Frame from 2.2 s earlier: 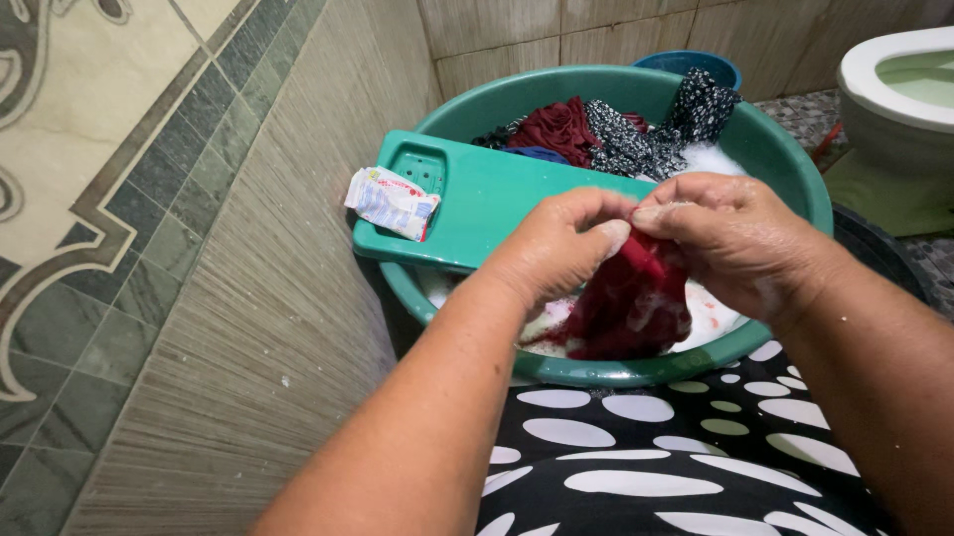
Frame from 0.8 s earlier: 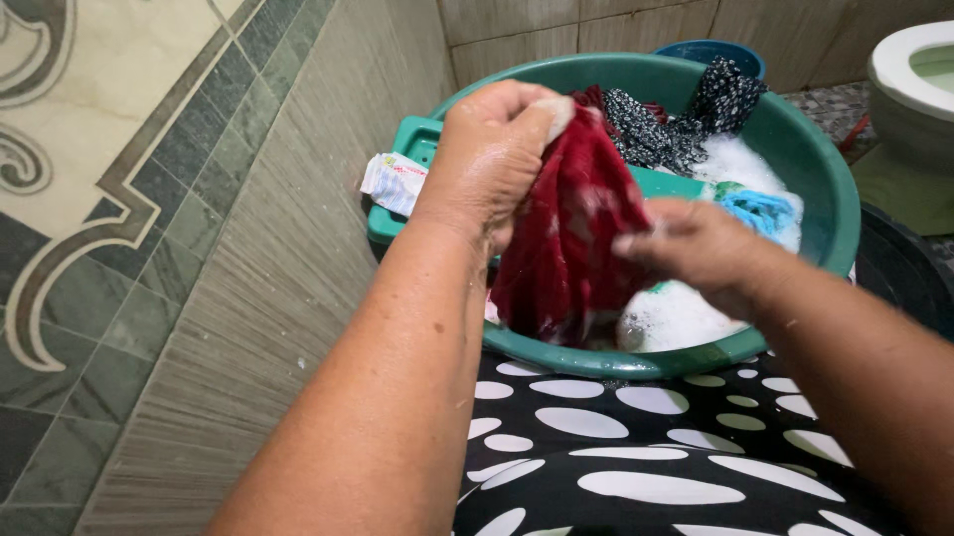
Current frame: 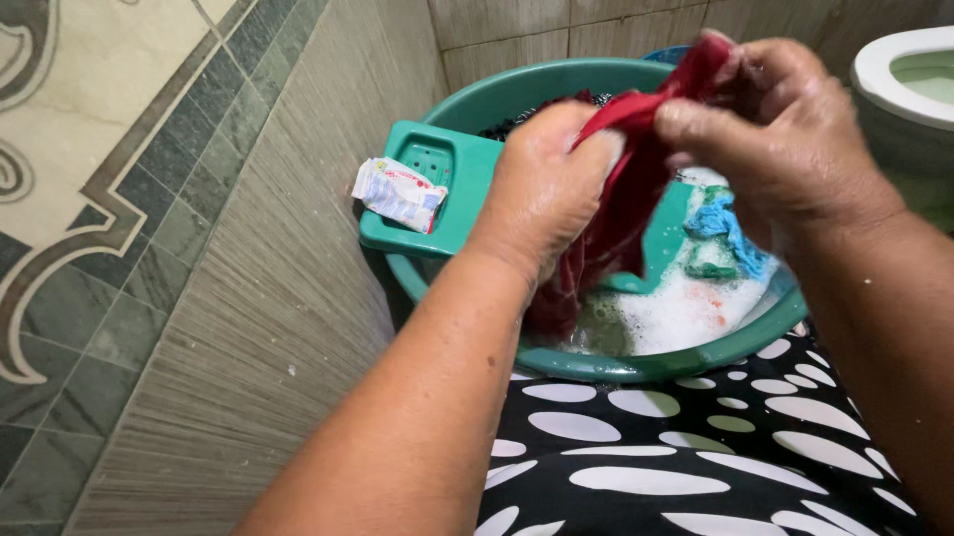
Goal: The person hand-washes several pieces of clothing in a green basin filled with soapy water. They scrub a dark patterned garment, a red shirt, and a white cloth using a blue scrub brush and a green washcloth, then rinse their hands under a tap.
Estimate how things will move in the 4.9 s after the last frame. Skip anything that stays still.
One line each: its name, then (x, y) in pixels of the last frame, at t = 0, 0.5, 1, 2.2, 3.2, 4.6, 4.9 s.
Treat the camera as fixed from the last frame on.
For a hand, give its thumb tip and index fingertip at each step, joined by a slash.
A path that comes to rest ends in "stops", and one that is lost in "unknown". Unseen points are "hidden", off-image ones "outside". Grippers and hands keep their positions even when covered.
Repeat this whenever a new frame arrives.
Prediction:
red shirt with white print: (619, 201) (650, 226) (666, 240) (597, 255) (598, 243) (626, 226) (594, 238)
green and blue scrubbing cloth bundle: (723, 235) (723, 235) hidden (539, 211) (626, 187) (595, 239) (629, 237)
left hand: (616, 136)/(629, 135) (591, 225)/(583, 199) (583, 243)/(581, 221) (518, 220)/(513, 211) (516, 218)/(514, 216) (523, 221)/(523, 222) (536, 219)/(532, 218)
right hand: (674, 113)/(697, 64) (709, 151)/(704, 129) (766, 136)/(758, 134) (537, 211)/(535, 172) (631, 166)/(636, 163) (606, 227)/(598, 225) (621, 226)/(623, 195)

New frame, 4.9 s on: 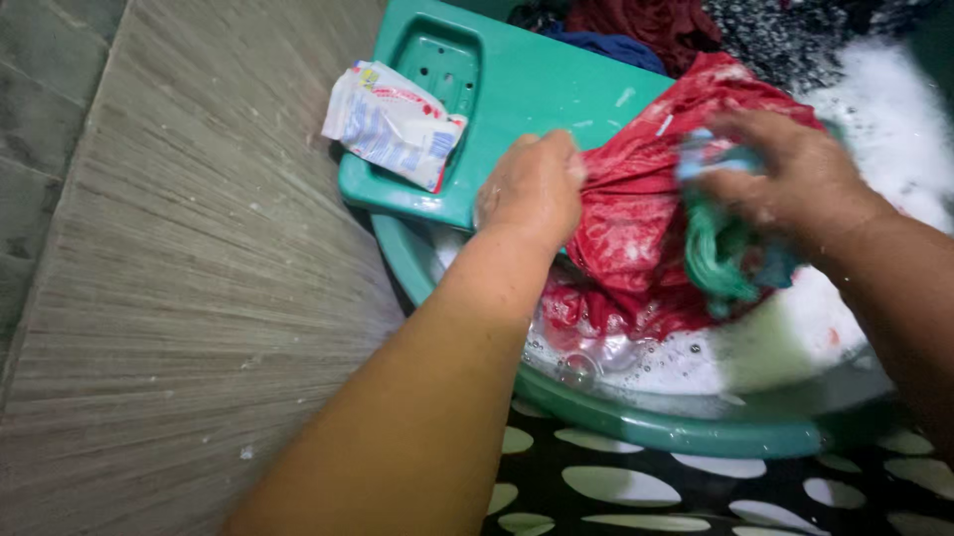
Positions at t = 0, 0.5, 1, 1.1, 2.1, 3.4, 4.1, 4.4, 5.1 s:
red shirt with white print: (663, 208) (681, 222) (705, 225) (690, 255) (686, 252) (755, 193) (695, 204) (755, 170) (728, 168)
green and blue scrubbing cloth bundle: (726, 223) (814, 192) (835, 103) (731, 143) (741, 221) hidden (763, 153) (592, 156) (666, 197)
left hand: (579, 168)/(572, 164) (689, 219)/(675, 200) (600, 188)/(584, 200) (582, 190)/(560, 195) (558, 188)/(541, 191) (659, 211)/(647, 211) (549, 154)/(528, 149) (548, 152)/(532, 148) (544, 155)/(523, 148)
right hand: (704, 189)/(713, 135) (764, 97)/(748, 83) (790, 78)/(795, 81) (706, 130)/(719, 127) (750, 190)/(753, 190) (723, 112)/(718, 74) (746, 172)/(770, 142) (607, 153)/(609, 146) (679, 222)/(679, 214)

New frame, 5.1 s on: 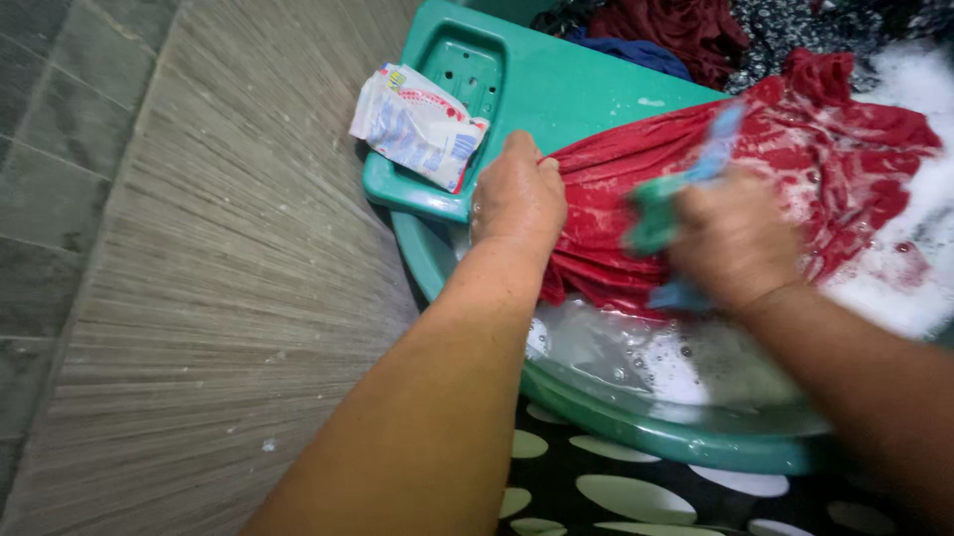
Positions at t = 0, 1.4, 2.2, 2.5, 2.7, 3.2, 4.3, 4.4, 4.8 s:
red shirt with white print: (738, 186) (732, 197) (709, 192) (773, 186) (703, 195) (747, 210) (702, 173) (697, 175) (754, 159)
green and blue scrubbing cloth bundle: (674, 211) (895, 130) (815, 188) (620, 162) (797, 200) (715, 225) (807, 163) (841, 180) (647, 155)
left hand: (554, 165)/(533, 157) (616, 155)/(624, 146) (546, 149)/(533, 148) (560, 154)/(549, 153) (533, 154)/(524, 157) (651, 144)/(645, 126) (550, 141)/(535, 158) (542, 137)/(527, 154) (554, 143)/(536, 158)
right hand: (685, 237)/(685, 229) (794, 81)/(809, 43) (808, 189)/(833, 179) (632, 198)/(635, 178) (796, 187)/(814, 182) (666, 189)/(662, 163) (796, 193)/(792, 188) (832, 182)/(846, 177) (647, 207)/(642, 199)

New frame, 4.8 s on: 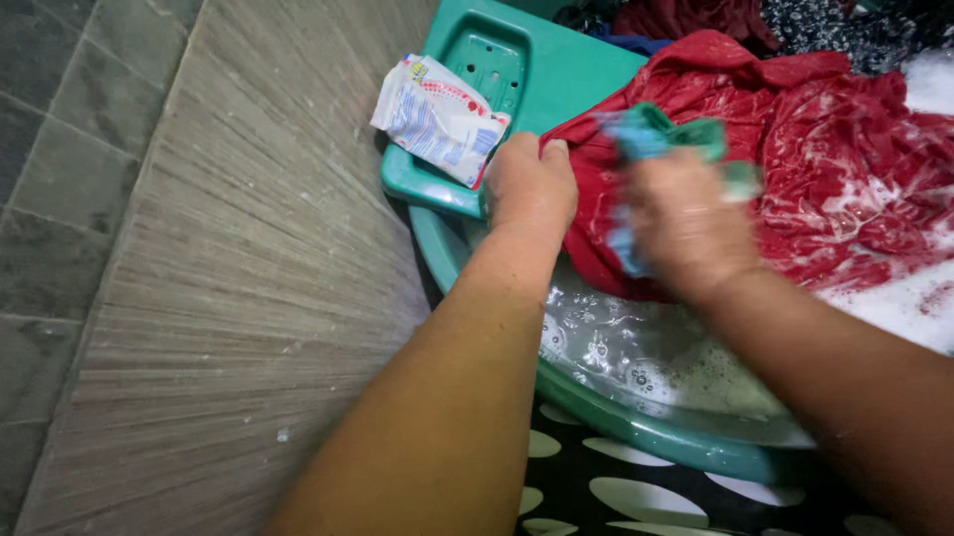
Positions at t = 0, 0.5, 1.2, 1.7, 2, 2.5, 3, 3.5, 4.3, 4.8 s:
red shirt with white print: (760, 164) (750, 172) (778, 169) (698, 217) (729, 228) (737, 280) (802, 295) (771, 334) (753, 320) (918, 287)
green and blue scrubbing cloth bundle: (656, 156) (659, 179) (736, 295) (870, 303) hidden hidden hidden hidden hidden hidden
left hand: (559, 142)/(539, 157) (556, 140)/(538, 152) (635, 129)/(635, 140) (596, 194)/(604, 200) (663, 219)/(665, 221) (557, 285)/(552, 283) (708, 244)/(693, 196) (805, 201)/(799, 149) (858, 220)/(861, 196) (793, 279)/(795, 249)
right hand: (651, 209)/(646, 201) (625, 235)/(628, 221) (640, 241)/(649, 202) (766, 231)/(801, 183) (682, 228)/(683, 211) (869, 232)/(854, 207) outside (946, 238)/(894, 208) (800, 288)/(765, 247) outside

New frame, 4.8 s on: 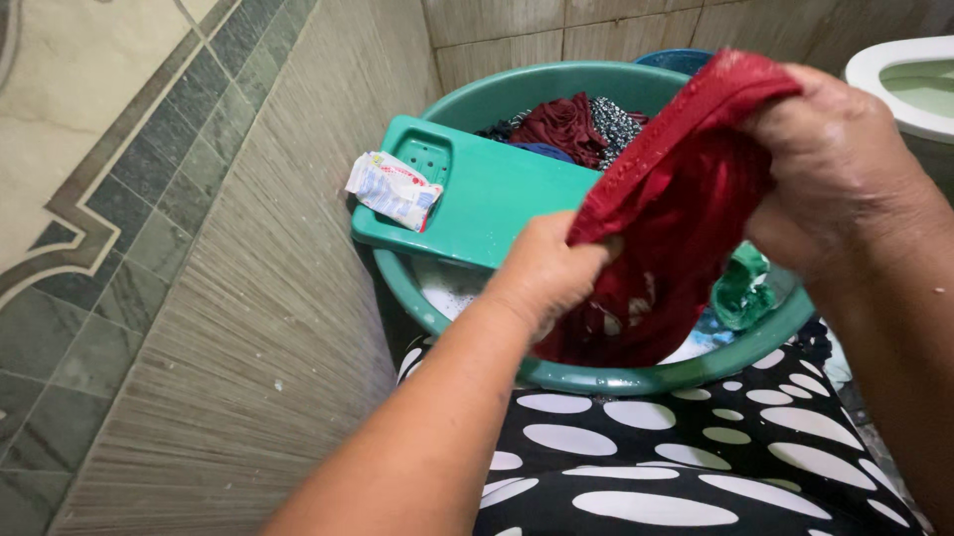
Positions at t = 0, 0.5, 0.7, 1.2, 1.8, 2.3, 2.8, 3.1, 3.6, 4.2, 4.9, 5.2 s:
red shirt with white print: (663, 223) (608, 288) (603, 288) (621, 261) (582, 270) (620, 258) (617, 253) (593, 262) (564, 255) (563, 266) (599, 235) (573, 247)
green and blue scrubbing cloth bundle: (738, 298) (738, 298) (738, 298) (738, 298) (738, 298) (738, 298) (738, 298) (738, 298) (674, 265) (514, 150) (476, 164) (555, 156)
left hand: (619, 240)/(625, 229) (587, 179)/(610, 213) (620, 195)/(614, 207) (553, 181)/(554, 174) (564, 177)/(571, 174) (632, 179)/(639, 173) (565, 170)/(593, 166) (488, 202)/(511, 196) (498, 203)/(487, 204) (483, 218)/(479, 219) (494, 205)/(492, 206) (489, 211)/(486, 205)
right hand: (725, 100)/(713, 85) (641, 265)/(632, 249) (629, 280)/(615, 270) (734, 199)/(723, 215) (661, 233)/(647, 231) (604, 244)/(589, 227) (655, 199)/(633, 191) (763, 176)/(750, 178) (674, 250)/(674, 211) (578, 200)/(570, 167) (512, 199)/(511, 200) (610, 153)/(625, 153)

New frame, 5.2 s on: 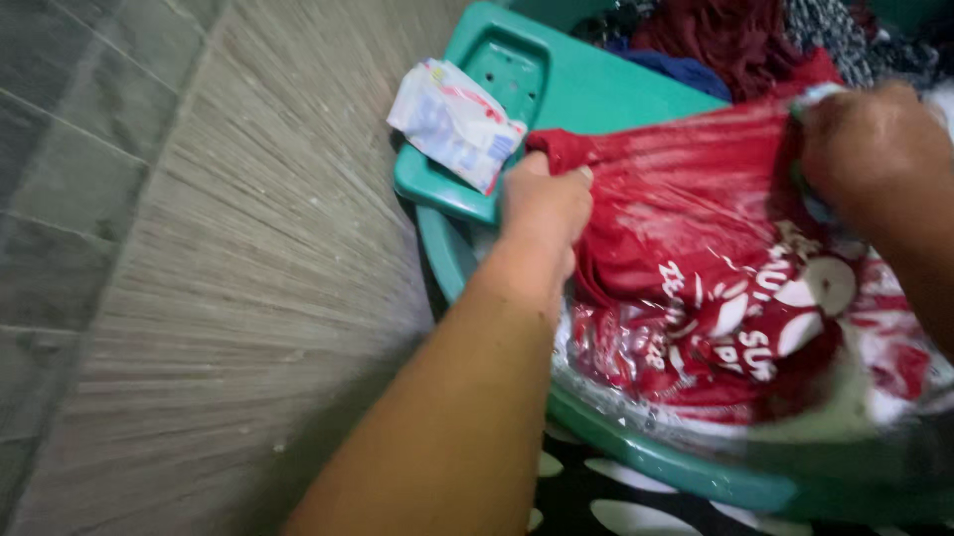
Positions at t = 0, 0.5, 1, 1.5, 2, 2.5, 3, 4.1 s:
red shirt with white print: (701, 253) (711, 251) (705, 301) (785, 215) (790, 196) (798, 196) (800, 206) (714, 217)
green and blue scrubbing cloth bundle: (812, 156) (819, 197) (772, 235) (710, 186) (659, 146) (629, 134) (626, 193) (936, 192)
left hand: (588, 168)/(585, 157) (594, 163)/(590, 152) (699, 161)/(679, 149) (652, 196)/(649, 199) (589, 147)/(569, 154) (596, 143)/(581, 147) (587, 149)/(568, 154) (596, 118)/(617, 115)
right hand: (794, 110)/(816, 114) (774, 149)/(793, 141) (704, 174)/(702, 143) (758, 109)/(756, 81) (669, 203)/(653, 189) (643, 188)/(632, 172) (647, 223)/(643, 205) (833, 247)/(836, 226)

